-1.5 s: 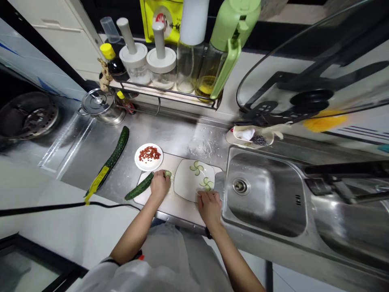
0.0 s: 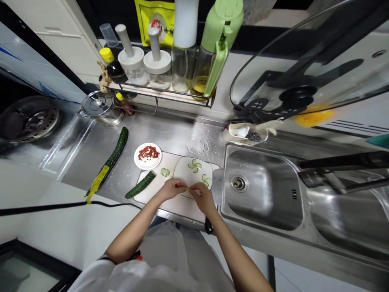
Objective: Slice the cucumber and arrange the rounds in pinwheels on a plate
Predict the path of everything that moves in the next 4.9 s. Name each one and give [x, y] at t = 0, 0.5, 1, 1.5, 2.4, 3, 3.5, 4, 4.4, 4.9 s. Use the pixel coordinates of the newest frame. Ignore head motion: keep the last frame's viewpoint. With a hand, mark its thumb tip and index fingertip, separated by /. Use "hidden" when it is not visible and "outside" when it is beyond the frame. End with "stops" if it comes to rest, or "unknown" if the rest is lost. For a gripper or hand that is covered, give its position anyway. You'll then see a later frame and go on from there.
thin cucumber half-slice: hidden hidden hidden hidden hidden hidden hidden hidden [168, 174] [183, 183]
left hand: [187, 188]/[187, 189] [192, 185]/[190, 186] [189, 183]/[189, 182] [189, 185]/[189, 185] [190, 184]/[189, 183] [172, 175]/[174, 171] [165, 174]/[164, 172] [165, 174]/[165, 171] [165, 175]/[167, 174] [182, 183]/[181, 183]
right hand: [191, 189]/[190, 190] [193, 192]/[191, 192] [194, 190]/[193, 192] [194, 192]/[193, 193] [192, 199]/[189, 195] [194, 197]/[191, 194] [193, 198]/[190, 196] [193, 199]/[190, 196] [194, 198]/[190, 196] [192, 188]/[191, 181]

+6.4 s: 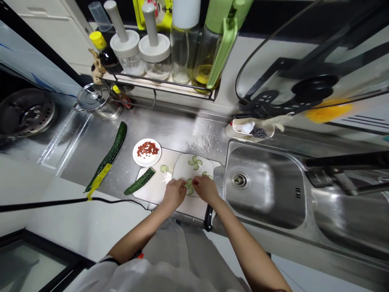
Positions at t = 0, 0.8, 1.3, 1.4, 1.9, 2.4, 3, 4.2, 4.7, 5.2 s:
thin cucumber half-slice: hidden hidden hidden hidden hidden hidden [167, 170] [182, 181] [187, 181] [182, 175]
left hand: [184, 188]/[186, 185] [185, 189]/[187, 185] [185, 188]/[187, 187] [186, 188]/[187, 188] [184, 187]/[186, 186] [164, 170]/[162, 168] [163, 171]/[164, 169] [182, 176]/[185, 182] [186, 179]/[187, 175] [184, 174]/[182, 173]
right hand: [196, 183]/[193, 185] [195, 182]/[194, 184] [194, 183]/[193, 184] [194, 183]/[193, 184] [194, 183]/[192, 184] [195, 188]/[192, 187] [194, 192]/[192, 191] [187, 183]/[185, 183] [189, 183]/[187, 185] [190, 179]/[189, 181]

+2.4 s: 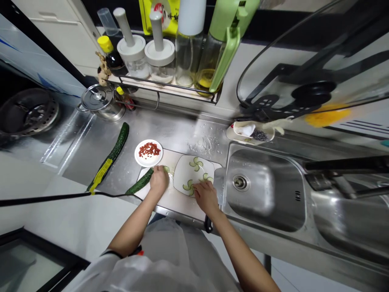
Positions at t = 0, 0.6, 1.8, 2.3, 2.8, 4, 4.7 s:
thin cucumber half-slice: hidden [168, 170] [183, 182] [188, 182] [183, 176] [180, 171] [178, 172]
thin cucumber half-slice: hidden hidden hidden hidden [190, 180] [185, 170] [186, 171]
left hand: [165, 171]/[163, 169] [164, 172]/[166, 170] [183, 177]/[186, 183] [188, 180]/[188, 176] [186, 175]/[183, 174] [176, 171]/[177, 168] [167, 171]/[168, 165]
right hand: [196, 190]/[193, 188] [195, 193]/[193, 192] [188, 184]/[186, 184] [191, 184]/[188, 186] [192, 180]/[190, 182] [187, 171]/[187, 171] [191, 179]/[189, 179]

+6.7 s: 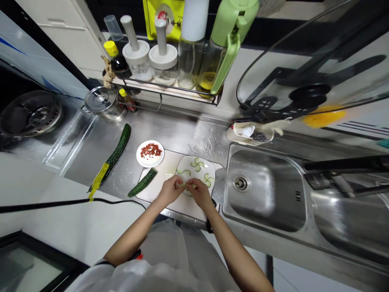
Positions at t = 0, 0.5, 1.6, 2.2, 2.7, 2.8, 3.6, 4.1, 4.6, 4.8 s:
thin cucumber half-slice: [184, 186] [185, 187] [185, 175] [184, 170] stops
left hand: [184, 187]/[182, 184] [183, 175]/[183, 183] [187, 176]/[185, 172] [181, 169]/[184, 167] [182, 168]/[185, 166] [182, 168]/[185, 166] [183, 168]/[185, 168] [165, 166]/[167, 162] [142, 159]/[141, 157] [140, 158]/[139, 158]
right hand: [187, 184]/[187, 185] [189, 188]/[188, 189] [189, 185]/[187, 184] [186, 178]/[184, 178] [186, 177]/[184, 177] [186, 177]/[184, 177] [186, 176]/[185, 176] [190, 182]/[188, 181] [189, 187]/[186, 186] [188, 188]/[187, 187]

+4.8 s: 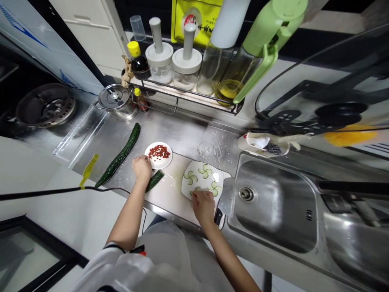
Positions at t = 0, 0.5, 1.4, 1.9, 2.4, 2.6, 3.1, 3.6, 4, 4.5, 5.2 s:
small red chili piece: hidden [150, 158] [187, 175] [191, 179] hidden hidden hidden hidden hidden hidden hidden
left hand: [148, 159]/[147, 158] [150, 159]/[149, 159] [185, 176]/[186, 176] [190, 180]/[190, 180] [190, 180]/[190, 179] [190, 180]/[190, 179] [189, 180]/[190, 179] [191, 179]/[191, 179] [190, 179]/[191, 180] [189, 181]/[190, 180] [153, 160]/[150, 161]
right hand: [195, 194]/[193, 194] [195, 195]/[192, 194] [198, 192]/[195, 191] [197, 186]/[195, 183] [195, 183]/[192, 177] [195, 183]/[191, 177] [195, 182]/[192, 177] [196, 183]/[193, 178] [195, 183]/[192, 178] [195, 183]/[192, 177] [197, 186]/[194, 182]

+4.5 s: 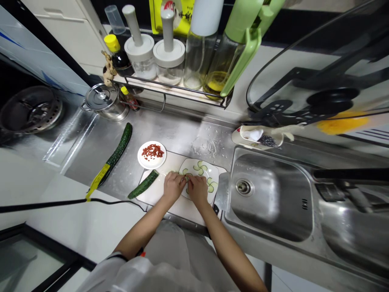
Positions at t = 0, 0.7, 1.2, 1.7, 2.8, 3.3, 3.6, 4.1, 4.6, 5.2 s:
small red chili piece: hidden hidden [147, 159] [177, 164] [201, 166] hidden hidden hidden hidden hidden
small red chili piece: hidden hidden hidden hidden hidden hidden hidden hidden [145, 152] [160, 160]
left hand: [184, 179]/[185, 178] [146, 160]/[144, 162] [145, 160]/[145, 160] [175, 167]/[176, 166] [199, 168]/[201, 168] [197, 168]/[199, 165] [175, 161]/[176, 159] [143, 155]/[142, 153] [144, 152]/[143, 152] [158, 161]/[160, 161]
right hand: [191, 180]/[187, 175] [192, 184]/[189, 179] [194, 185]/[190, 181] [199, 185]/[196, 180] [204, 175]/[202, 168] [207, 176]/[204, 169] [206, 179]/[203, 172] [197, 182]/[194, 177] [196, 183]/[193, 178] [202, 185]/[198, 180]

